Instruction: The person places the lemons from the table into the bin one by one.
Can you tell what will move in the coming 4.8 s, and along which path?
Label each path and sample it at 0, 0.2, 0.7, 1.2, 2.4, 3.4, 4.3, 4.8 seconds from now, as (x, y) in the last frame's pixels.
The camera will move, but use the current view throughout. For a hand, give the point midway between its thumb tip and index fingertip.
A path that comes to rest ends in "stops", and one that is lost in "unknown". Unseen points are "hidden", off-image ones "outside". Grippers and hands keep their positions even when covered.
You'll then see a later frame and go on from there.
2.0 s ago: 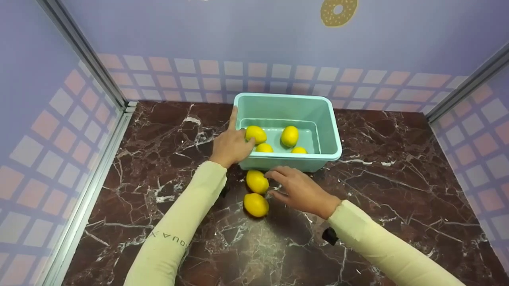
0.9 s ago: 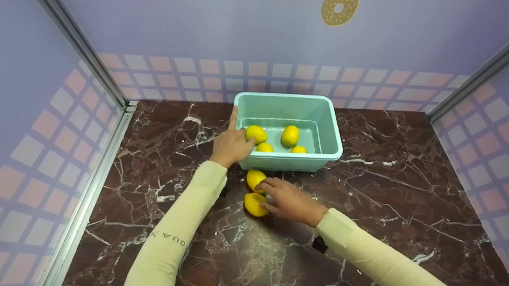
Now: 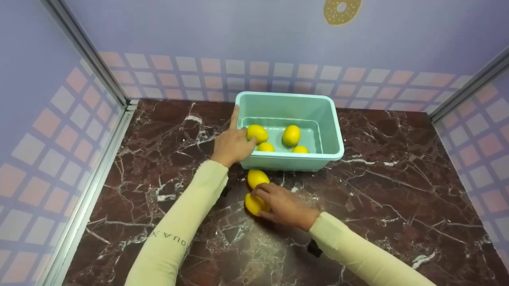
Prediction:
yellow lemon: (257, 204) (257, 204) (254, 207) (254, 208) (258, 206) (265, 198) (272, 184) (275, 178)
right hand: (252, 201) (251, 202) (247, 206) (248, 207) (252, 205) (258, 197) (265, 183) (269, 177)

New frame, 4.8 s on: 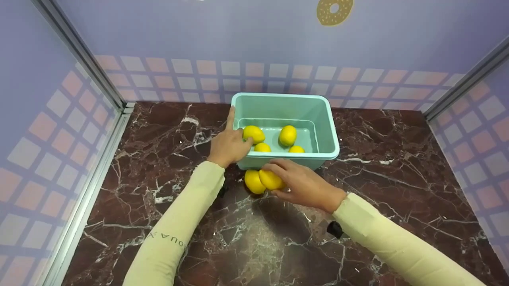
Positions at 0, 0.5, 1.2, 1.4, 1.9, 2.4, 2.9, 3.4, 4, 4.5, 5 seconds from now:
yellow lemon: (271, 178) (275, 172) (281, 158) (284, 155) (288, 145) (289, 141) (289, 137) (289, 133) (274, 140) stops
right hand: (265, 177) (267, 171) (272, 156) (274, 152) (278, 142) (279, 137) (280, 132) (280, 130) (280, 130) (279, 132) (274, 138)

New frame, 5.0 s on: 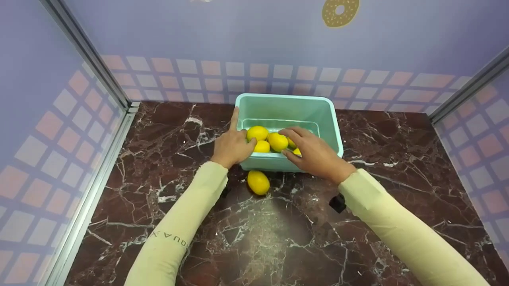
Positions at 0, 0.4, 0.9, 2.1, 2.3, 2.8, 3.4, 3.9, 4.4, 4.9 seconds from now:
yellow lemon: (258, 183) (258, 183) (258, 183) (258, 183) (259, 183) (258, 183) (256, 187) (255, 193) (256, 197) (256, 198)
right hand: (277, 139) (273, 147) (267, 158) (255, 175) (255, 176) (250, 178) (245, 186) (244, 193) (244, 197) (246, 201)

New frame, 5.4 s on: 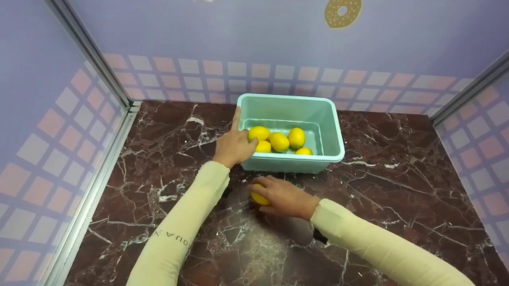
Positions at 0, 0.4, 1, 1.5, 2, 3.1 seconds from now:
yellow lemon: (262, 194) (268, 186) (278, 166) (291, 143) (297, 129) (295, 126)
right hand: (251, 196) (256, 187) (264, 167) (276, 141) (282, 125) (284, 111)

